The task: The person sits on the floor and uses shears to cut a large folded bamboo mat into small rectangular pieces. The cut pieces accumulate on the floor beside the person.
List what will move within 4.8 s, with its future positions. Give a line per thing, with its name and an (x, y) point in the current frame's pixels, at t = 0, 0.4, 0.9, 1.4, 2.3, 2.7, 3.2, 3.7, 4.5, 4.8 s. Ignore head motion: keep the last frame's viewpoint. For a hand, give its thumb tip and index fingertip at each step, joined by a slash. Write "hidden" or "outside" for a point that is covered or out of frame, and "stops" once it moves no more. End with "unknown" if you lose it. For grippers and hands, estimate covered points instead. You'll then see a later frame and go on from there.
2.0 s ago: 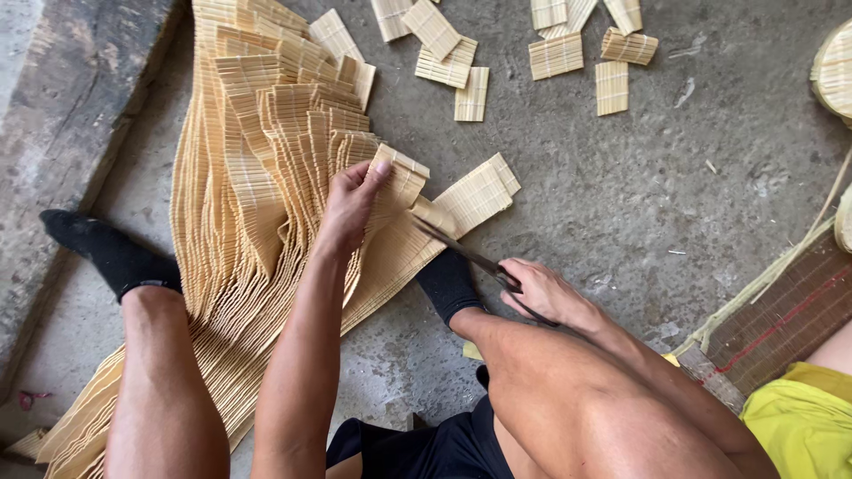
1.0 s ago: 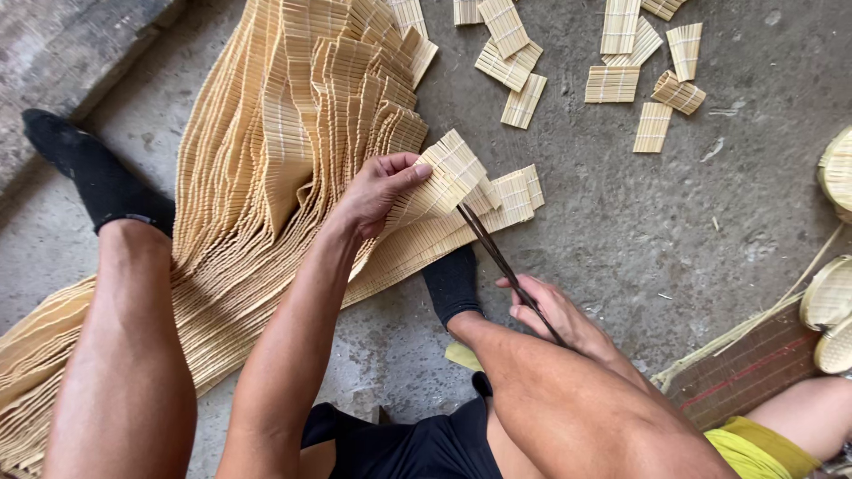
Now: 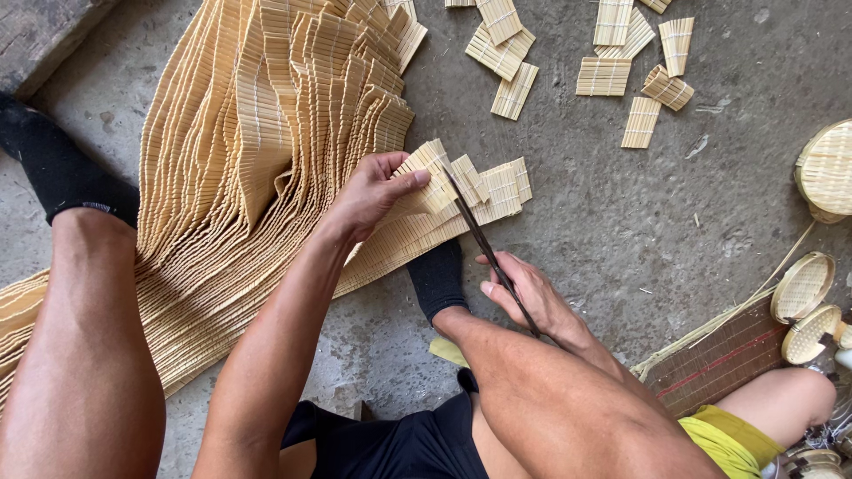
black metal shears: (489, 253) (481, 246) (479, 245) (474, 221) (561, 169) (501, 255) (482, 249) (481, 252) (509, 204) (561, 193)
long bamboo mat strip: (415, 197) (425, 198) (427, 204) (429, 162) (425, 118) stops
long bamboo mat strip: (399, 239) (399, 239) (399, 239) (399, 239) (462, 173) (429, 162) (440, 203) (445, 203) (537, 143) (537, 143)
long bamboo mat strip: hidden hidden hidden hidden (460, 240) (460, 240) (460, 240) (460, 240) (498, 192) (491, 193)
small rectangular bamboo piece: hidden hidden hidden hidden hidden hidden hidden hidden (535, 94) (587, 89)
left hand: (428, 176)/(433, 177) (435, 184)/(440, 185) (439, 192)/(442, 192) (414, 153)/(414, 137) (447, 200)/(444, 158) (415, 142)/(422, 145) (437, 184)/(439, 193) (433, 187)/(439, 190) (459, 219)/(455, 180) (441, 214)/(454, 174)
right hand: (485, 289)/(484, 262) (478, 275)/(478, 247) (479, 266)/(487, 268) (476, 246)/(486, 241) (537, 205)/(530, 206) (499, 281)/(500, 258) (481, 276)/(477, 255) (480, 277)/(479, 253) (503, 221)/(510, 229) (528, 221)/(527, 228)

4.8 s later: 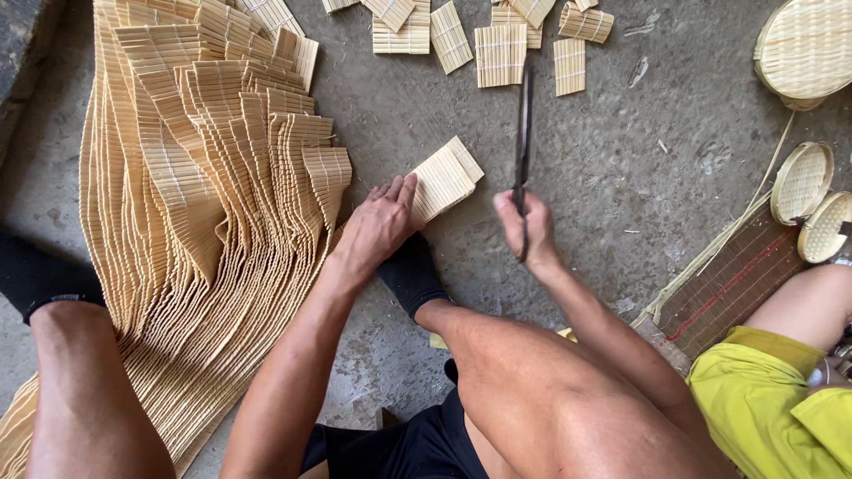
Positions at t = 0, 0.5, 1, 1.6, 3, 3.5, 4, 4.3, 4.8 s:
black metal shears: (522, 162) (460, 146) (473, 228) (446, 240) (451, 150) (472, 252) (444, 238) (457, 220) (508, 217)
long bamboo mat strip: (429, 190) (418, 174) (360, 163) (364, 209) (312, 159) (312, 159) (312, 159) hidden hidden
long bamboo mat strip: hidden hidden (363, 243) (363, 243) (411, 178) (356, 201) (363, 218) (350, 196) (325, 174)
long bamboo mat strip: hidden hidden hidden hidden hidden (360, 254) (360, 254) (360, 254) (413, 188)
left hand: (406, 218)/(406, 176) (369, 184)/(378, 150) (356, 146)/(362, 153) (371, 180)/(378, 190) (384, 180)/(381, 166) (351, 169)/(361, 169) (372, 190)/(372, 198) (345, 166)/(334, 152) (415, 217)/(396, 169)
right hand: (496, 200)/(498, 207) (430, 198)/(448, 197) (471, 253)/(476, 241) (444, 266)/(445, 255) (426, 205)/(440, 203) (468, 274)/(468, 258) (443, 260)/(454, 256) (458, 249)/(463, 248) (489, 256)/(485, 235)

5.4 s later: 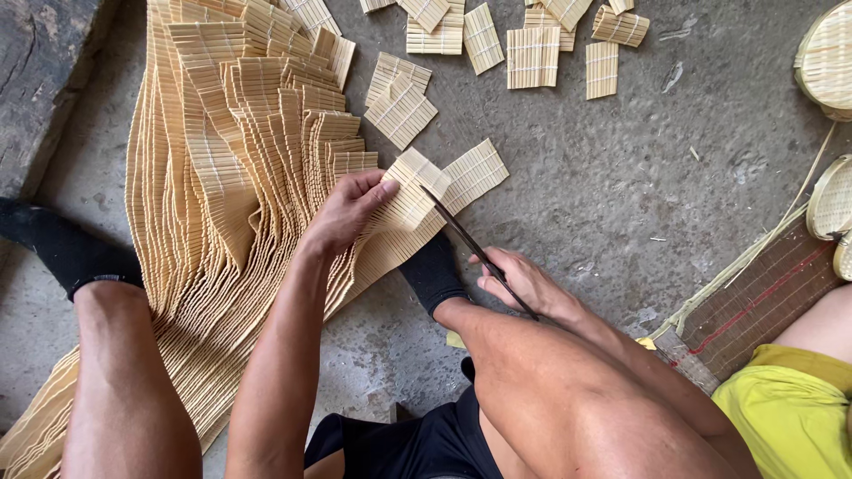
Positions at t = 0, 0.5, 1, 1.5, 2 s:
black metal shears: (482, 255) (473, 242) (530, 212) (497, 256) (493, 250)
long bamboo mat strip: (398, 202) (403, 221) (354, 166) stops
long bamboo mat strip: (455, 189) (455, 189) (454, 165) (422, 196) (421, 218)
left hand: (398, 184)/(408, 190) (407, 195)/(412, 204) (451, 206)/(440, 161) (415, 177)/(424, 186) (429, 197)/(433, 212)
right hand: (482, 280)/(476, 260) (476, 260)/(487, 264) (518, 244)/(514, 235) (494, 284)/(489, 263) (494, 270)/(501, 268)

